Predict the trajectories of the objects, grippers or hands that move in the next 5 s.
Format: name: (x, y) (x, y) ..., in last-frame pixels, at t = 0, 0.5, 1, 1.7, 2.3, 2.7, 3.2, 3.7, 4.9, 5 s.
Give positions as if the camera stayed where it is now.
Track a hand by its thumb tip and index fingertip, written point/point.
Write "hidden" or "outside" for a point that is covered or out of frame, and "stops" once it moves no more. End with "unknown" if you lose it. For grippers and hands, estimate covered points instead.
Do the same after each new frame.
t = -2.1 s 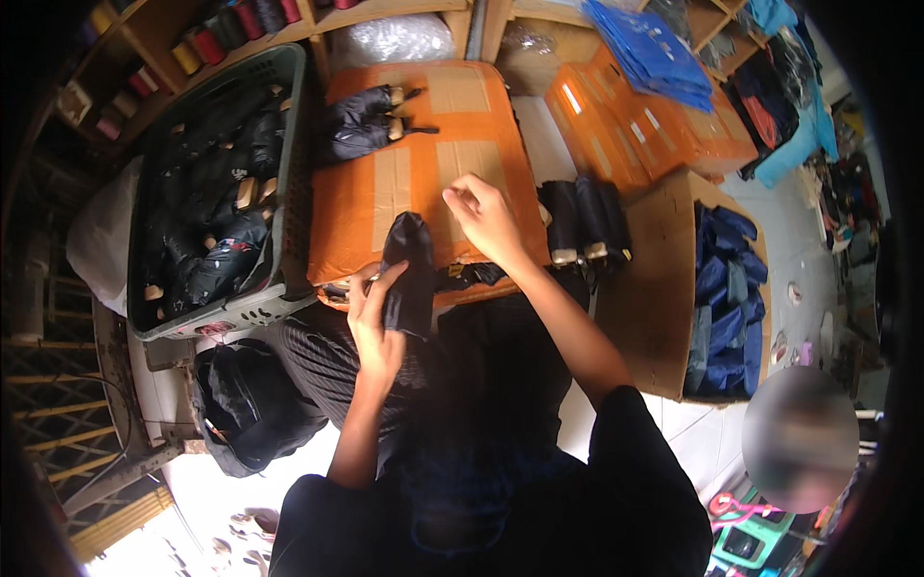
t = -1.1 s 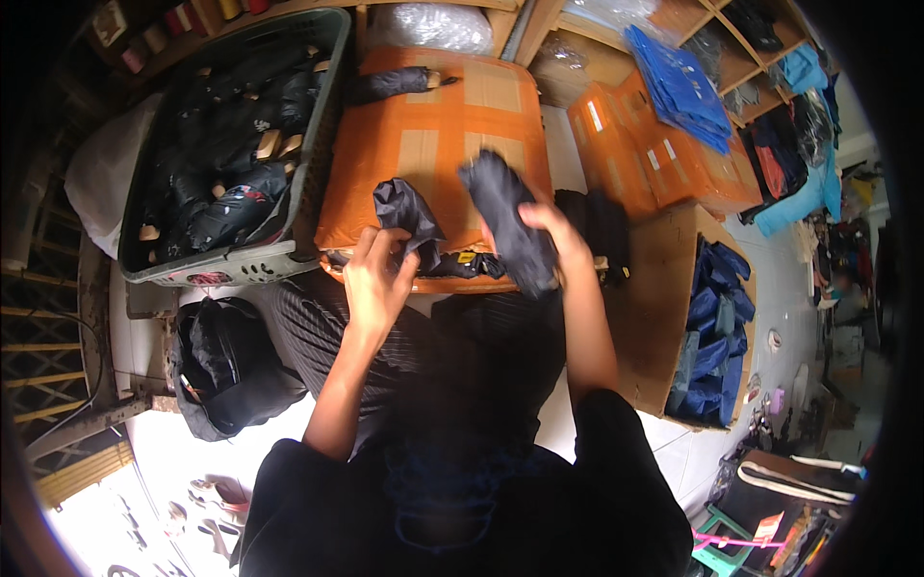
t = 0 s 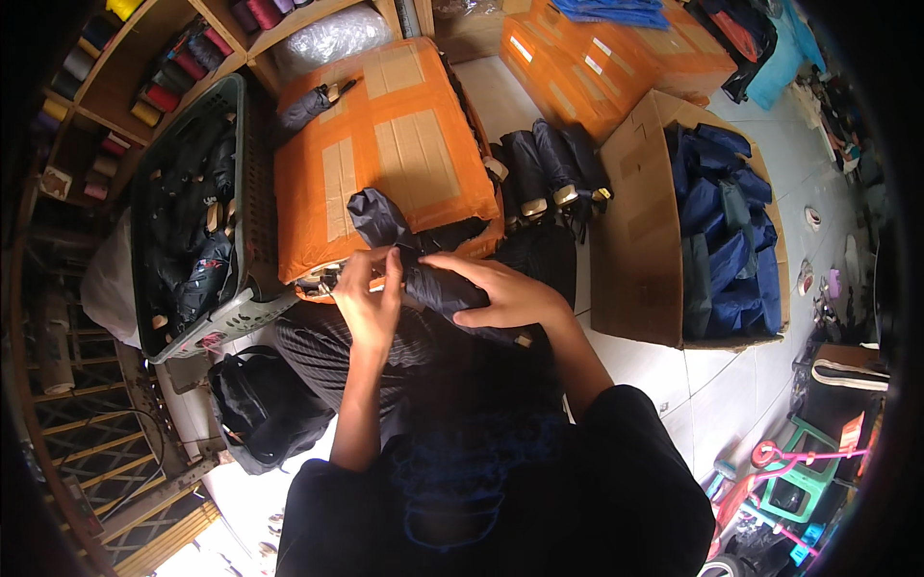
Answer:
black umbrella sleeve: (380, 224) (377, 224) (402, 212) (416, 190) (418, 190) (388, 216) (367, 232) (337, 233) (338, 235) (359, 227)
folded black umbrella: (455, 296) (469, 302) (448, 283) (448, 271) (440, 273) (443, 272) (418, 285) (406, 303) (395, 307) (404, 308)
left hand: (393, 252)/(387, 255) (396, 264)/(389, 265) (400, 259)/(394, 260) (403, 263)/(402, 253) (393, 254)/(388, 255) (411, 283)/(410, 278) (375, 256)/(416, 238) (342, 276)/(403, 253) (360, 283)/(404, 251) (372, 280)/(418, 255)
right hand: (458, 323)/(429, 255) (480, 288)/(435, 261) (448, 312)/(435, 239) (461, 306)/(455, 246) (455, 305)/(451, 251) (447, 306)/(448, 252) (417, 321)/(423, 262) (435, 327)/(435, 290) (411, 322)/(412, 282) (409, 329)/(410, 280)

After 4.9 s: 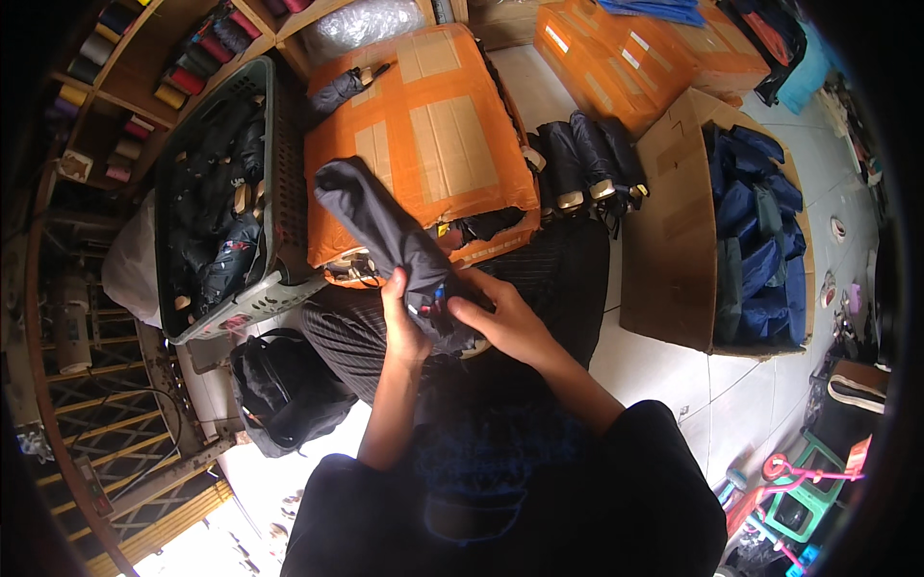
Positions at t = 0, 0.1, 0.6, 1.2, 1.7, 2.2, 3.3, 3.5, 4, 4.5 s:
black umbrella sleeve: (372, 219) (395, 212) (425, 200) (430, 197) (419, 200) (441, 199) (409, 226) (412, 233) (402, 230) (412, 230)
folded black umbrella: (430, 296) (440, 297) (466, 277) (477, 265) (472, 262) (473, 263) (451, 275) (451, 279) (443, 276) (449, 267)
left hand: (395, 270)/(440, 238) (407, 267)/(454, 243) (450, 283)/(428, 248) (465, 277)/(467, 269) (464, 272)/(462, 252) (432, 259)/(411, 235) (460, 264)/(464, 237) (457, 280)/(449, 239) (383, 260)/(451, 243) (434, 268)/(448, 250)
right hand: (446, 311)/(447, 270) (444, 318)/(445, 268) (453, 308)/(467, 267) (458, 291)/(490, 239) (461, 285)/(482, 237) (457, 285)/(475, 235) (456, 303)/(456, 261) (454, 311)/(461, 261) (447, 309)/(456, 249) (453, 299)/(462, 254)

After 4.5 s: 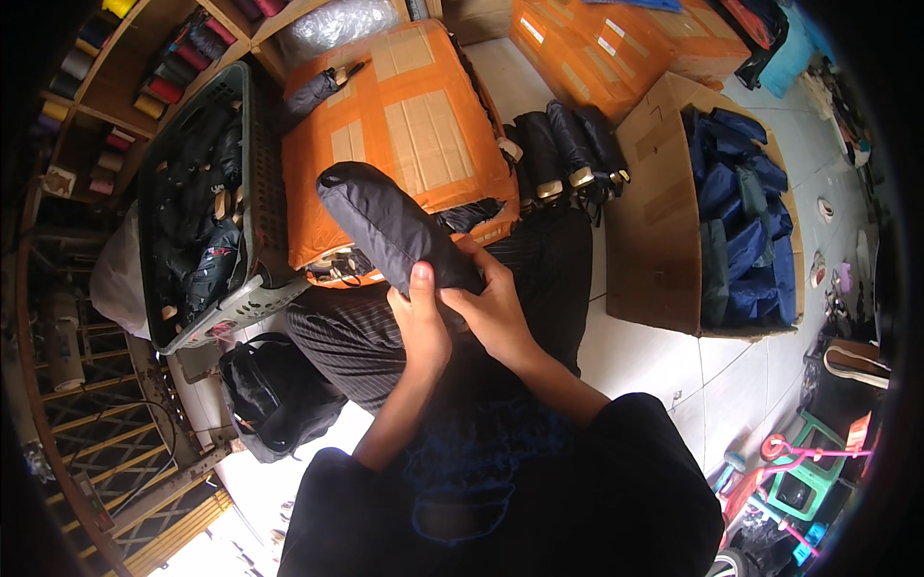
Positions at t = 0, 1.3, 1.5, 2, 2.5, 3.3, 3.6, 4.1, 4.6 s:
black umbrella sleeve: (387, 226) (348, 219) (362, 223) (374, 219) (381, 237) (435, 207) (550, 147) (534, 151) (532, 155)
folded black umbrella: (426, 263) (402, 260) (408, 265) (417, 261) (416, 261) (455, 232) (555, 164) (537, 162) (534, 166)
left hand: (410, 264)/(425, 245) (393, 250)/(391, 191) (414, 261)/(416, 222) (413, 258)/(411, 202) (440, 277)/(431, 233) (476, 267)/(455, 229) (437, 262)/(441, 236) (371, 212)/(386, 204) (325, 117)/(301, 89)
right hand: (432, 294)/(439, 248) (431, 301)/(431, 316) (436, 300)/(444, 328) (438, 298)/(441, 246) (431, 293)/(440, 249) (469, 267)/(493, 234) (549, 187)/(574, 178) (538, 196)/(564, 177) (586, 252)/(600, 225)

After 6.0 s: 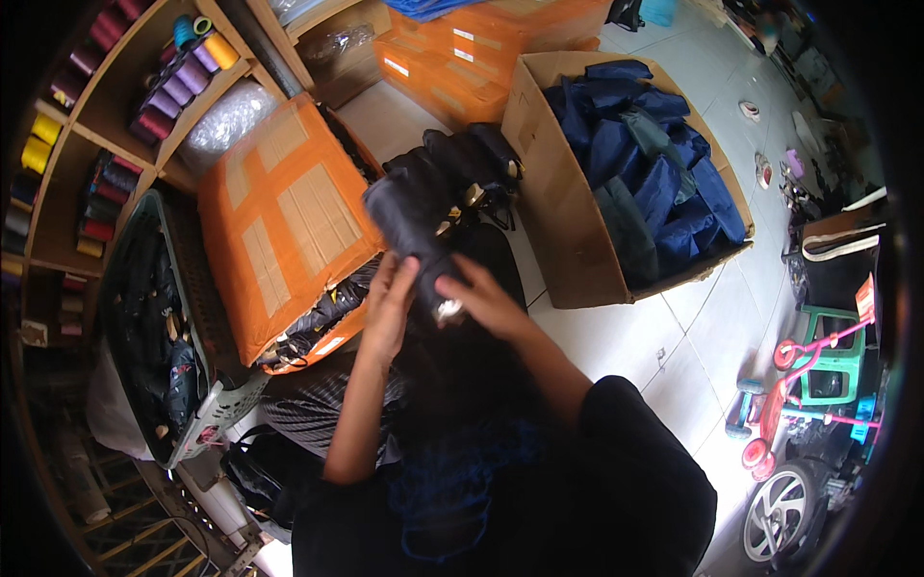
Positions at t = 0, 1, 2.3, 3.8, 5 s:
folded black umbrella: (414, 238) (483, 142) stops
orange-taped cardboard box lid: (282, 224) (276, 220) (184, 129) (177, 96) (165, 87)
left hand: (408, 256)/(416, 246) (368, 244)/(379, 213) (184, 140)/(170, 116) (198, 148)/(173, 111) (156, 153)/(137, 141)
right hand: (436, 280)/(430, 263) (479, 178)/(494, 167) (384, 316)/(374, 299) (379, 321)/(378, 314) (413, 337)/(403, 321)

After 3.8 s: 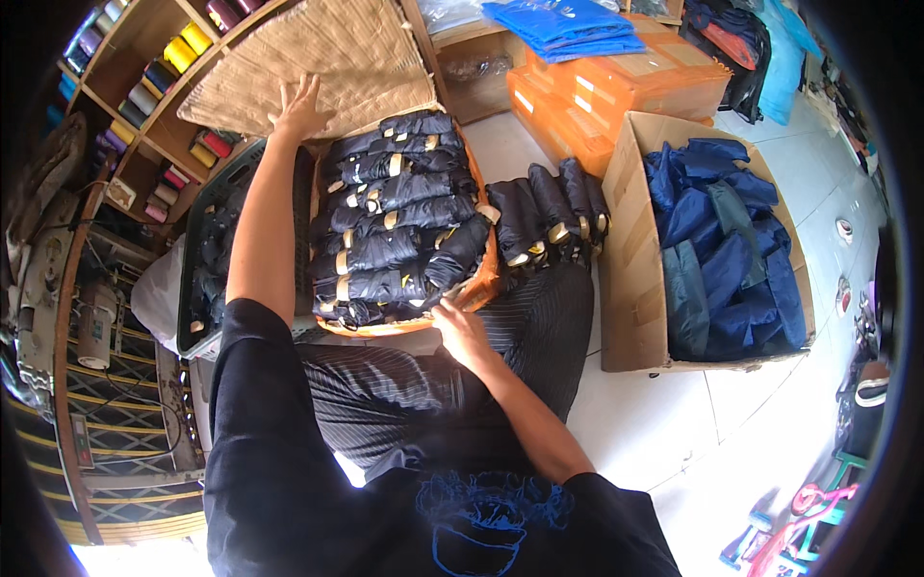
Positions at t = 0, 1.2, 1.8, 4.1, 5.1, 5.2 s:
orange-taped cardboard box lid: (318, 65) (303, 52) (303, 53) (466, 84) stops
left hand: (325, 116)/(311, 76) (286, 107)/(272, 91) (273, 116)/(256, 100) (391, 326)/(390, 308) (590, 380)/(600, 367) (590, 380)/(598, 368)
right hand: (433, 323)/(435, 316) (457, 346)/(454, 329) (442, 296)/(435, 288) (653, 422)/(604, 337) (652, 344)/(649, 299) (671, 334)/(660, 285)

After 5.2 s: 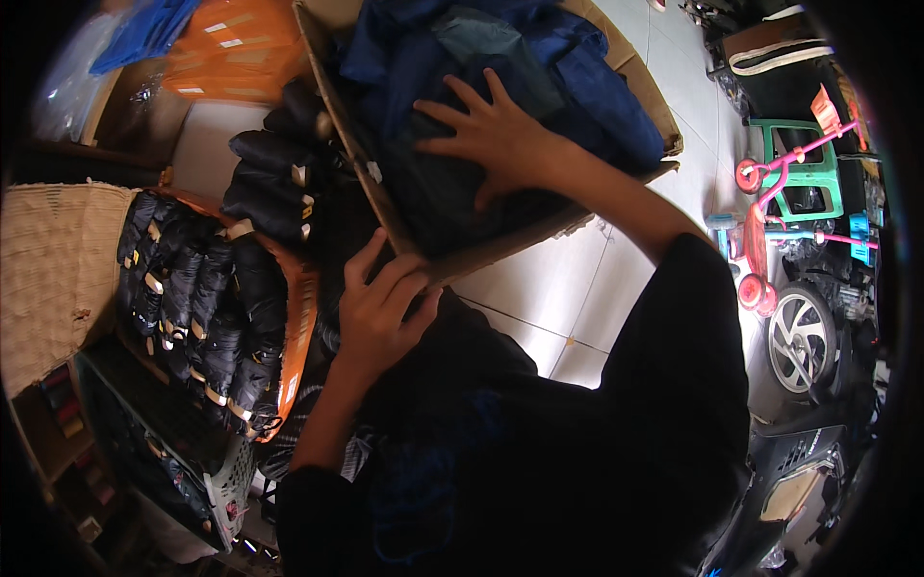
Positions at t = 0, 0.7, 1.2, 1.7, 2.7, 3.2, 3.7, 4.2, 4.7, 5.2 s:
black umbrella sleeve: hidden hidden hidden (435, 159) (332, 341) (291, 371) (244, 379) (224, 373) (224, 376) (230, 364)
folded black umbrella: (257, 284) (257, 284) (257, 284) (257, 284) (257, 284) (257, 284) (257, 284) (264, 278) (245, 303) (303, 355)
left hand: (430, 290)/(423, 281) (506, 225)/(515, 193) (482, 170)/(491, 156) (415, 102)/(413, 95) unknown
right hand: (477, 165)/(423, 136) (476, 96)/(451, 45) (456, 90)/(460, 73) (466, 65)/(480, 66) (302, 308)/(303, 293) (262, 346)/(254, 332) (260, 343)/(253, 346) (292, 292)/(260, 304) (254, 331)/(221, 277) (282, 340)/(262, 327)

